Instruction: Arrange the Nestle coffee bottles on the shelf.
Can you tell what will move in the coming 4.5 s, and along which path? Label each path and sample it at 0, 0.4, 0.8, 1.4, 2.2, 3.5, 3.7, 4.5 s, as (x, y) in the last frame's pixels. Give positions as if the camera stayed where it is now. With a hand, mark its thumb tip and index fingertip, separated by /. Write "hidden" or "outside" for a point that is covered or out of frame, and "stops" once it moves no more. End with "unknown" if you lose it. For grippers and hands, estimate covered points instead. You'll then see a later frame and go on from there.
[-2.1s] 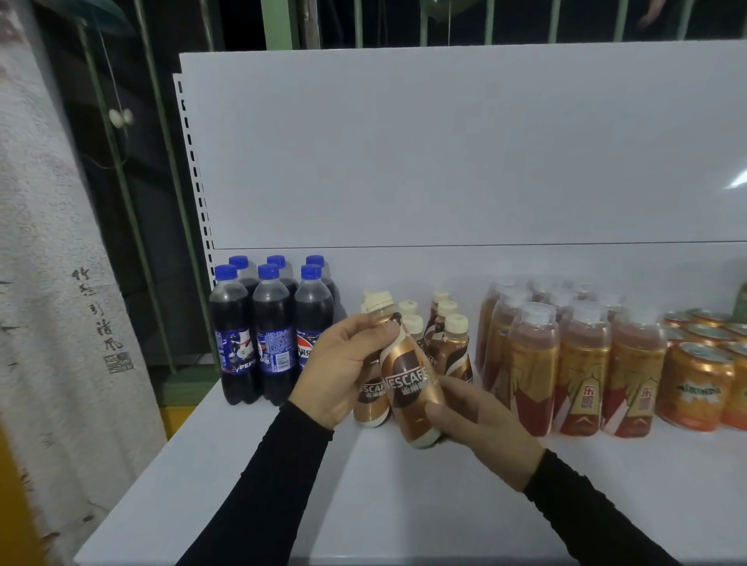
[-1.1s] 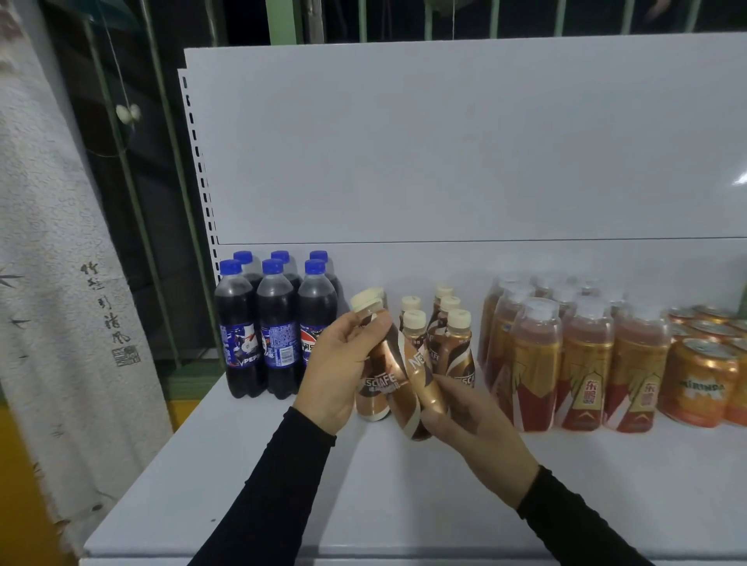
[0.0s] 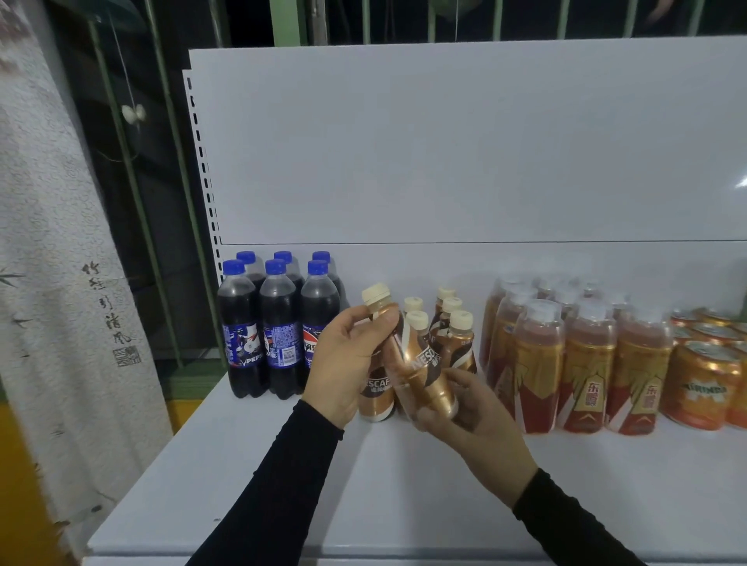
Nescafe coffee bottle: (410, 362) (409, 361) (411, 360) (413, 351) (410, 324) (422, 334) (428, 362) (442, 374)
left hand: (395, 313)/(393, 307) (389, 314)/(390, 307) (392, 315)/(393, 307) (379, 305)/(386, 298) (401, 296)/(374, 273) (428, 327)/(411, 269) (433, 332)/(431, 302) (442, 333)/(450, 300)
right hand: (415, 418)/(431, 376) (431, 402)/(422, 379) (433, 403)/(422, 384) (428, 405)/(423, 365) (405, 389)/(436, 313) (415, 380)/(415, 344) (417, 418)/(430, 367) (434, 428)/(429, 375)

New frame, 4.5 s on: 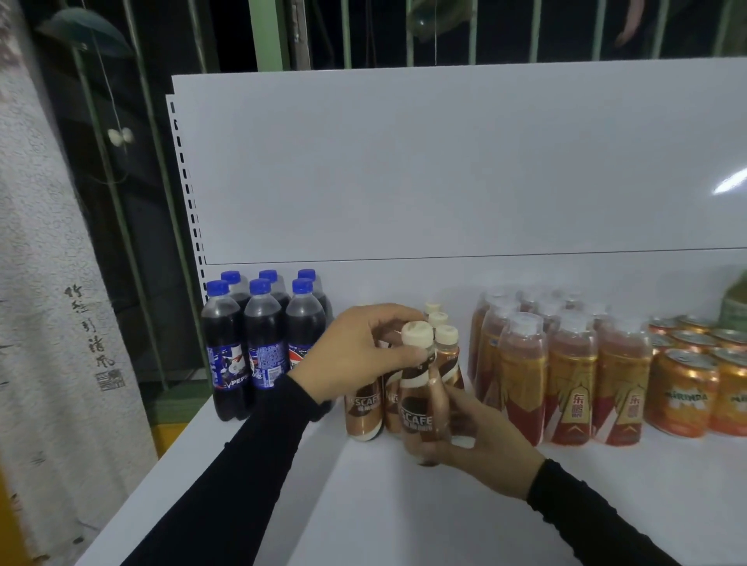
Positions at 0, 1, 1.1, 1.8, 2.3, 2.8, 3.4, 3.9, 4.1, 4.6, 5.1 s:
Nescafe coffee bottle: (421, 394) (399, 270) (399, 286) (402, 310) stops
Nescafe coffee bottle: (433, 309) (433, 309) (433, 309) (433, 309) (433, 309) (429, 308) (436, 291) (424, 261) (426, 284) (417, 348) (403, 377)
left hand: (424, 350)/(431, 318) (401, 231)/(394, 223) (401, 248)/(393, 240) (400, 311)/(400, 306) (402, 311)/(399, 306) (441, 305)/(430, 295) (435, 252)/(423, 251) (406, 204)/(401, 203) (402, 220)/(398, 220) (396, 291)/(394, 279) (399, 326)/(385, 307)
right hand: (419, 448)/(414, 393) (466, 308)/(477, 287) (467, 311)/(476, 290) (465, 314)/(476, 290) (465, 315)/(476, 293) (464, 316)/(476, 291) (465, 307)/(477, 292) (457, 280)/(459, 263) (415, 323)/(431, 280) (429, 375)/(417, 361) (411, 425)/(412, 385)

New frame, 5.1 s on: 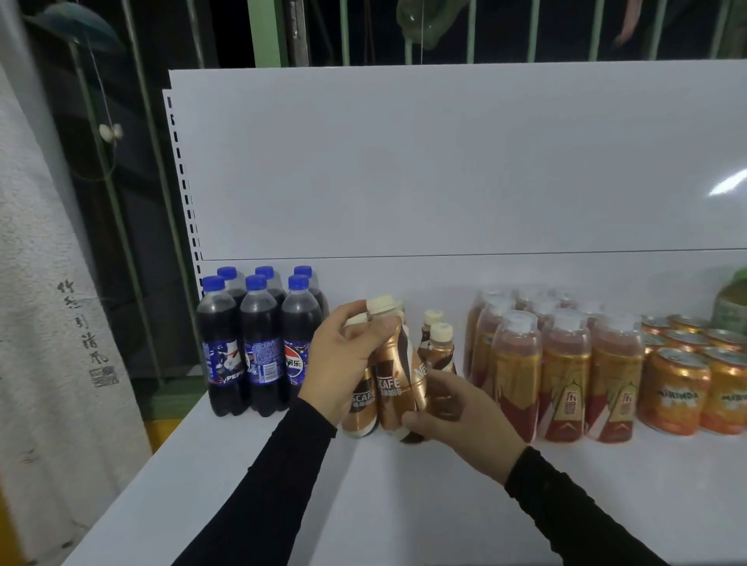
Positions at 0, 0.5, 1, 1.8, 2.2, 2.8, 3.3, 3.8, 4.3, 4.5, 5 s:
Nescafe coffee bottle: (397, 372) (404, 384) (402, 387) (398, 383) (396, 385) (400, 365) (394, 346) (405, 318) (404, 317) (397, 323) (418, 370)
left hand: (394, 321)/(381, 303) (390, 329)/(380, 316) (386, 335)/(380, 317) (388, 333)/(373, 316) (387, 331)/(373, 315) (381, 325)/(380, 313) (392, 312)/(363, 293) (381, 282)/(390, 300) (382, 282)/(392, 300) (381, 281)/(365, 275) (420, 341)/(425, 309)
right hand: (405, 419)/(407, 381) (413, 409)/(405, 392) (426, 417)/(412, 395) (399, 429)/(397, 398) (407, 418)/(400, 389) (422, 402)/(410, 380) (400, 398)/(411, 347) (396, 355)/(421, 301) (395, 354)/(417, 300) (390, 381)/(414, 313) (411, 409)/(415, 359)

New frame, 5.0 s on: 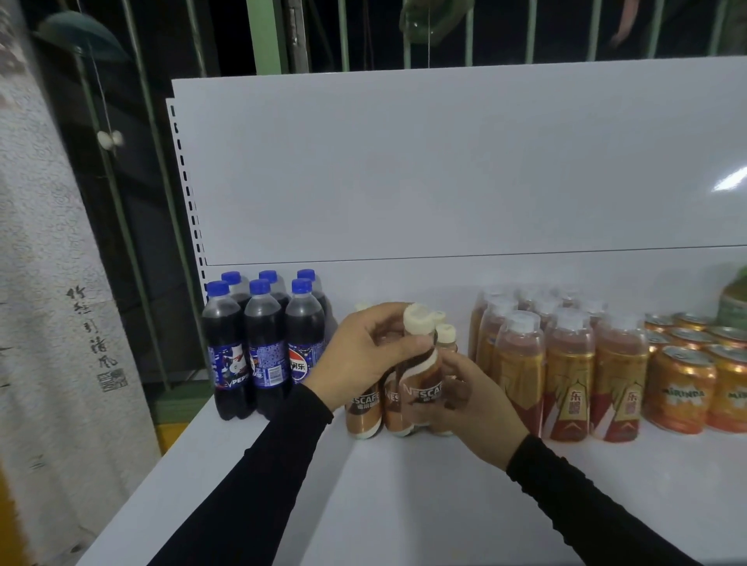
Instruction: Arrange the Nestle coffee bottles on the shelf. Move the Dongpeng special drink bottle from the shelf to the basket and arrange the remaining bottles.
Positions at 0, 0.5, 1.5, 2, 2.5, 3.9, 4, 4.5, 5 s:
Nescafe coffee bottle: (421, 371) (426, 381) (428, 237) (432, 288) (429, 306) (439, 310) stops
gold and red Dongpeng drink bottle: (519, 373) (519, 373) (519, 373) (519, 373) (519, 373) (519, 373) (519, 373) (525, 377) (536, 397)
left hand: (423, 342)/(427, 311) (428, 362)/(431, 322) (420, 181)/(421, 174) (436, 250)/(429, 240) (432, 303)/(431, 294) (496, 349)/(475, 328) (515, 367)/(483, 336) (555, 378)/(521, 347) (557, 388)/(528, 362)
right hand: (415, 410)/(419, 360) (422, 420)/(426, 370) (467, 305)/(477, 272) (461, 308)/(470, 291) (462, 310)/(471, 295) (551, 362)/(543, 317) (569, 375)/(556, 327) (589, 423)/(589, 371) (579, 450)/(561, 393)

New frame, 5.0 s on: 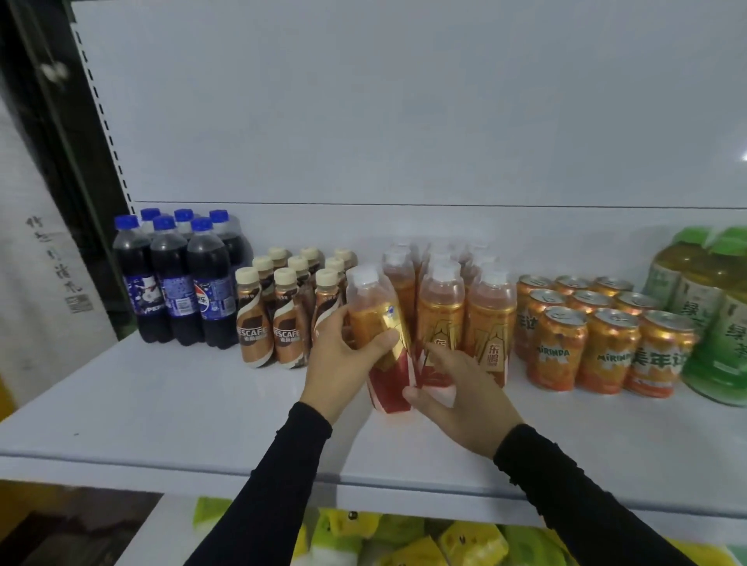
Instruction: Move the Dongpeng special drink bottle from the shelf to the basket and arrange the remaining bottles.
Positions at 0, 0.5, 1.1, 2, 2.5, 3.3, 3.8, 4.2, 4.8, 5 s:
gold and red Dongpeng drink bottle: (381, 340) (392, 347) (374, 350) (388, 350) (390, 343) (385, 347) (382, 343) (392, 325) (379, 301) (387, 303)
left hand: (395, 332)/(375, 306) (373, 324)/(372, 309) (374, 329)/(358, 313) (372, 314)/(365, 304) (382, 312)/(368, 301) (370, 307)/(365, 298) (371, 302)/(363, 289) (370, 305)/(365, 279) (370, 276)/(352, 257) (372, 269)/(383, 275)
right hand: (402, 388)/(421, 340) (396, 394)/(394, 360) (373, 409)/(392, 358) (396, 402)/(402, 359) (381, 404)/(394, 360) (407, 386)/(399, 352) (392, 395)/(392, 357) (399, 363)/(397, 340) (380, 385)/(414, 297) (381, 363)/(411, 283)

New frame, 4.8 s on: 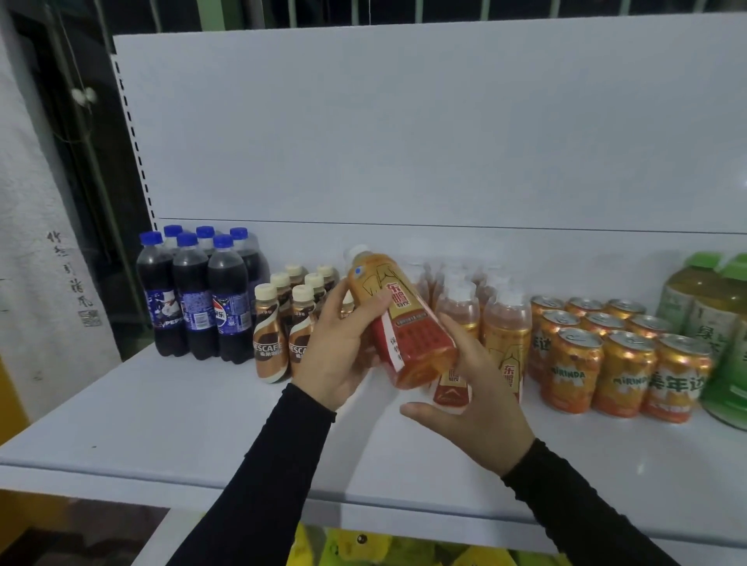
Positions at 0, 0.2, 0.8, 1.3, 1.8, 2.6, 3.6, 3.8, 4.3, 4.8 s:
gold and red Dongpeng drink bottle: (398, 320) (406, 322) (408, 322) (397, 324) (416, 347) (420, 361) (406, 342) stops
left hand: (390, 296)/(371, 277) (393, 289)/(401, 294) (385, 284)/(398, 298) (394, 302)/(376, 285) (428, 337)/(410, 274) (423, 377)/(417, 317) (421, 288)/(402, 276) (420, 288)/(400, 272) (420, 292)/(400, 272) (423, 281)/(402, 256)
right hand: (400, 404)/(432, 317) (401, 382)/(430, 303) (399, 365)/(430, 291) (426, 366)/(427, 307) (407, 393)/(415, 349) (404, 405)/(421, 348) (442, 455)/(457, 411) stops

